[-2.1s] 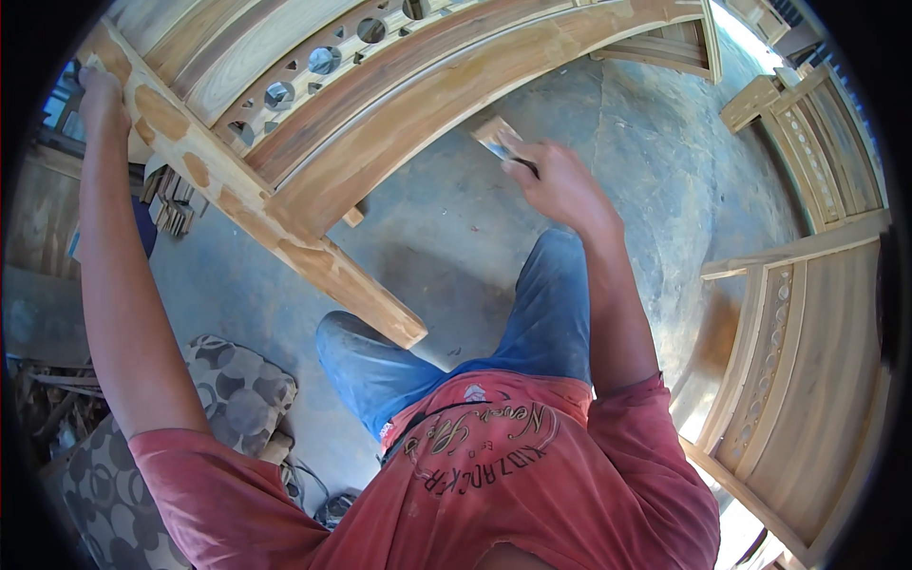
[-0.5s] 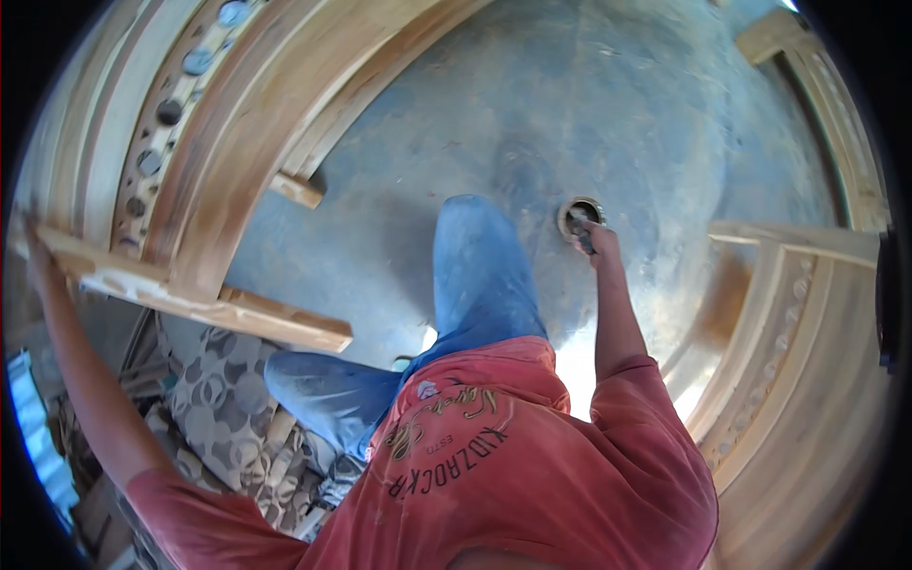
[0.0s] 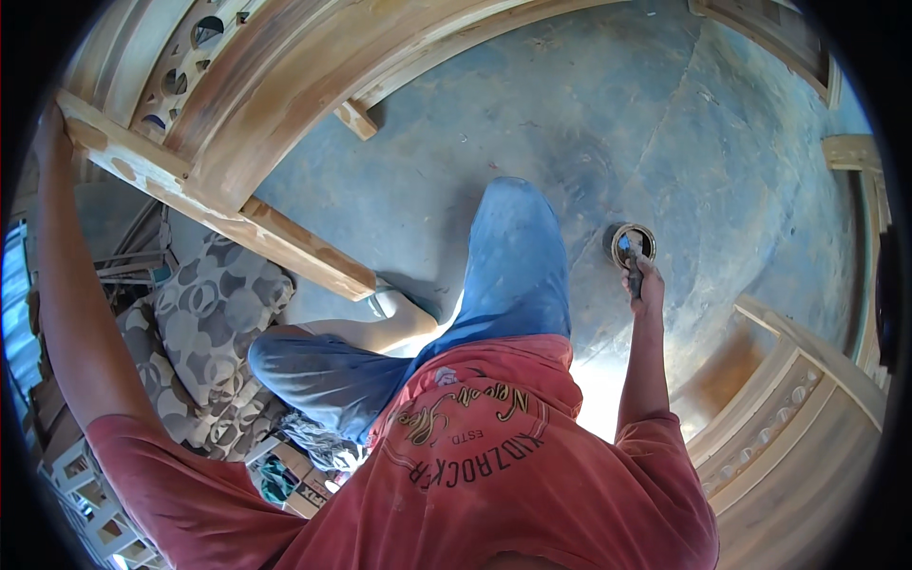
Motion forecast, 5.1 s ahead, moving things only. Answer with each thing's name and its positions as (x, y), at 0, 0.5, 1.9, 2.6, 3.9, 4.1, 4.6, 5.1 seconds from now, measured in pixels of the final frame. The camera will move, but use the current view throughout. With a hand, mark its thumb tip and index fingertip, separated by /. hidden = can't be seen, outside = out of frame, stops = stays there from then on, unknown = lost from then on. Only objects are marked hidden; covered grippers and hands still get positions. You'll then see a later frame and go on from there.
putty knife with grey handle: (633, 264) (626, 276) (163, 48) (181, 55) (141, 101) (160, 114) (192, 99) (180, 42)
right hand: (642, 258)/(634, 256) (633, 265)/(624, 267) (186, 39)/(149, 65) (192, 63)/(159, 62) (147, 131)/(147, 92) (158, 136)/(155, 97) (199, 137)/(192, 88) (176, 28)/(198, 28)

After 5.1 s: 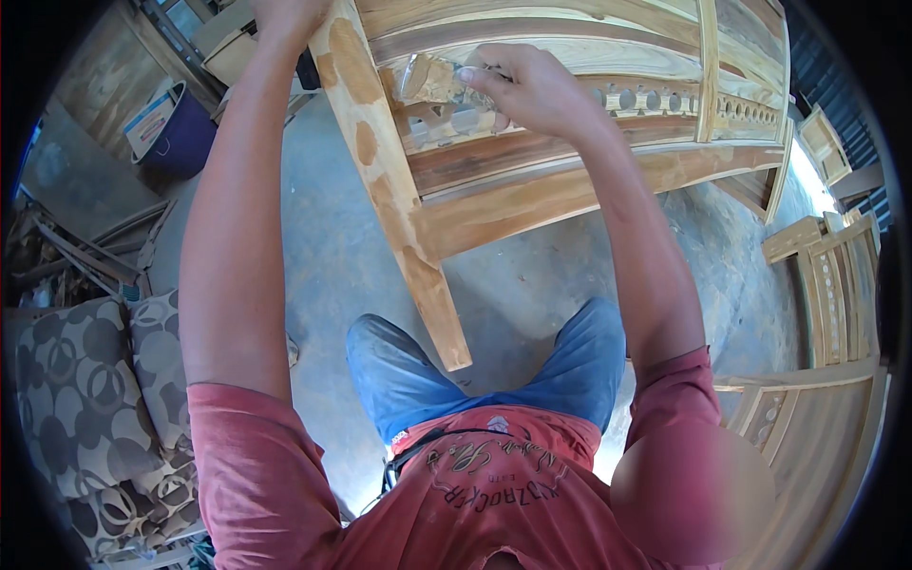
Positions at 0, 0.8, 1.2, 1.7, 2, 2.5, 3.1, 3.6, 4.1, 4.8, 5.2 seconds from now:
putty knife with grey handle: (459, 85) (487, 96) (453, 122) (410, 117) (432, 143) (415, 119) (411, 121) (406, 109) (403, 94) (420, 150) (440, 74)
left hand: outside outside/(289, 4) outside outside outside outside outside outside outside outside outside
right hand: (472, 74)/(479, 89) (484, 104)/(506, 107) (441, 122)/(452, 88) (403, 136)/(417, 115) (428, 144)/(430, 111) (398, 152)/(405, 113) (407, 149)/(416, 115) (410, 133)/(419, 105) (398, 123)/(398, 97) (431, 162)/(434, 128) (449, 81)/(421, 58)

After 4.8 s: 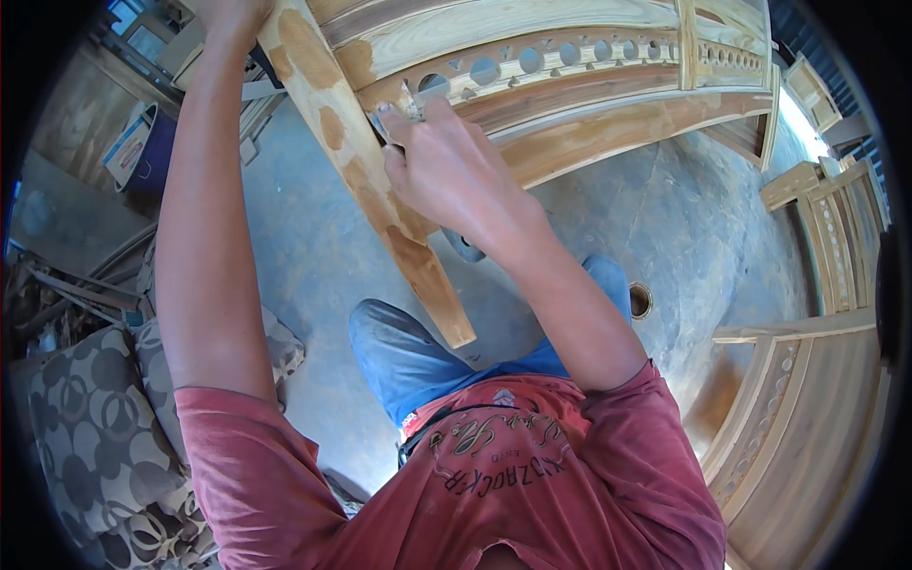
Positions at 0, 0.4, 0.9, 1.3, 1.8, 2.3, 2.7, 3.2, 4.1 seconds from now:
putty knife with grey handle: (399, 121) (412, 43) (392, 38) (445, 50) (394, 116) (394, 116) (371, 78) (444, 96) (540, 59)
left hand: outside outside outside outside (283, 23)/outside outside outside outside outside
right hand: (412, 131)/(411, 98) (422, 49)/(390, 30) (411, 48)/(379, 41) (452, 65)/(419, 27) (390, 132)/(393, 103) (394, 126)/(394, 101) (371, 85)/(376, 67) (425, 81)/(413, 79) (533, 73)/(534, 40)

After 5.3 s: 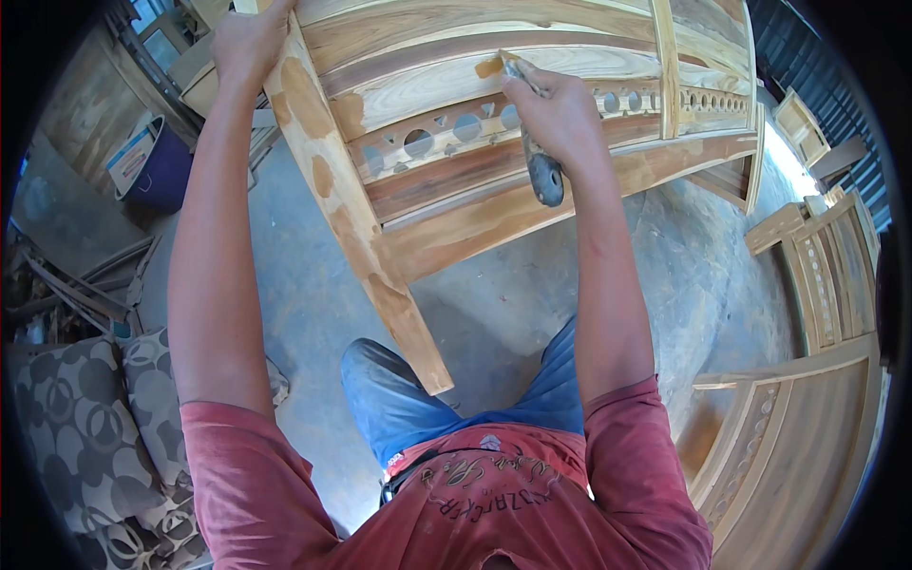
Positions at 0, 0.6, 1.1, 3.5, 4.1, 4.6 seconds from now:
putty knife with grey handle: (526, 114) (465, 134) (455, 149) (604, 366) (604, 364) (617, 381)
left hand: outside/(268, 16) (293, 17)/(249, 30) (299, 14)/(263, 33) (190, 9)/(181, 26) outside/(196, 27) outside/(242, 5)
right hand: (515, 85)/(517, 89) (446, 147)/(463, 125) (442, 143)/(461, 135) (610, 361)/(605, 358) (609, 360)/(603, 356) (627, 376)/(619, 367)

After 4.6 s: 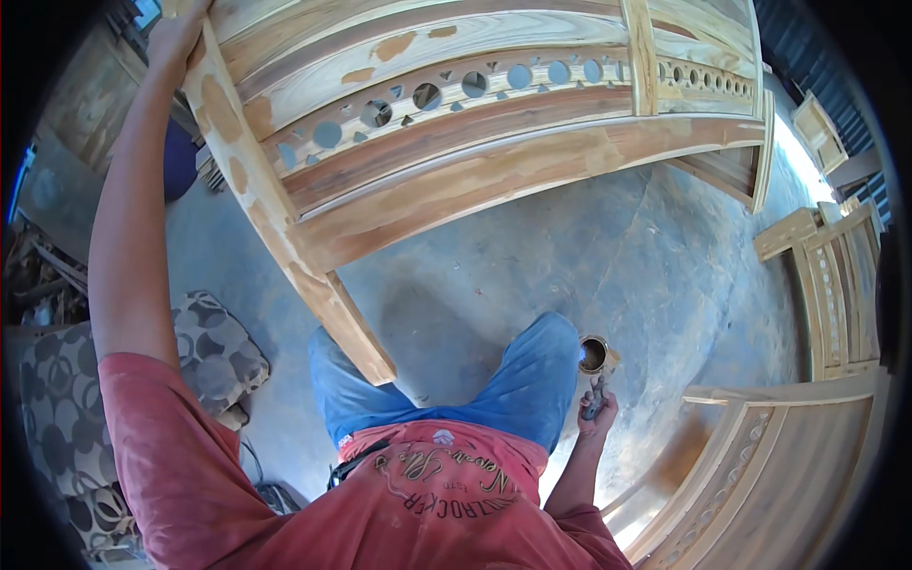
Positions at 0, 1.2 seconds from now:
putty knife with grey handle: (597, 390) (412, 172)
left hand: outside/(209, 15) outside
right hand: (608, 386)/(600, 376) (430, 204)/(405, 165)

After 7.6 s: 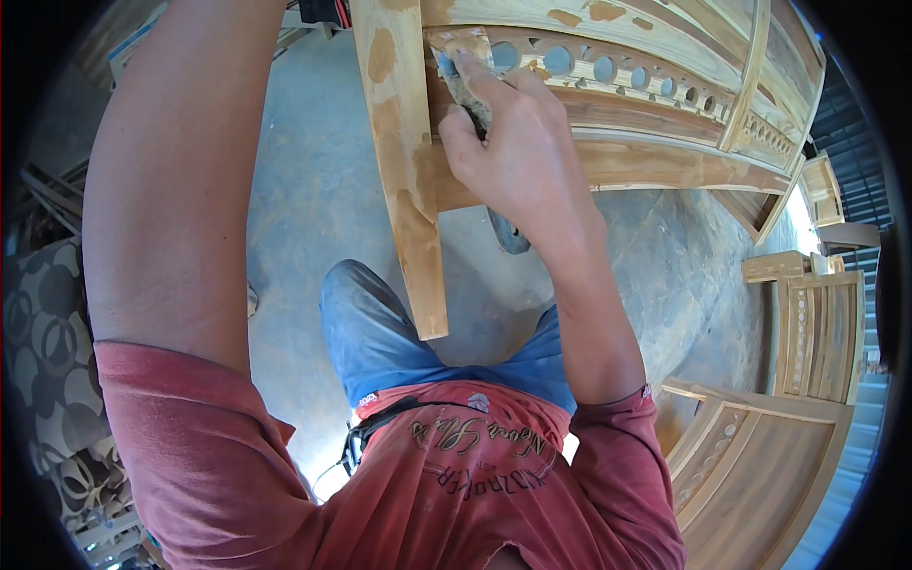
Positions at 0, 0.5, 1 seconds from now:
putty knife with grey handle: (473, 100) (457, 106) (490, 133)
right hand: (468, 121)/(467, 72) (457, 121)/(461, 72) (499, 152)/(495, 106)

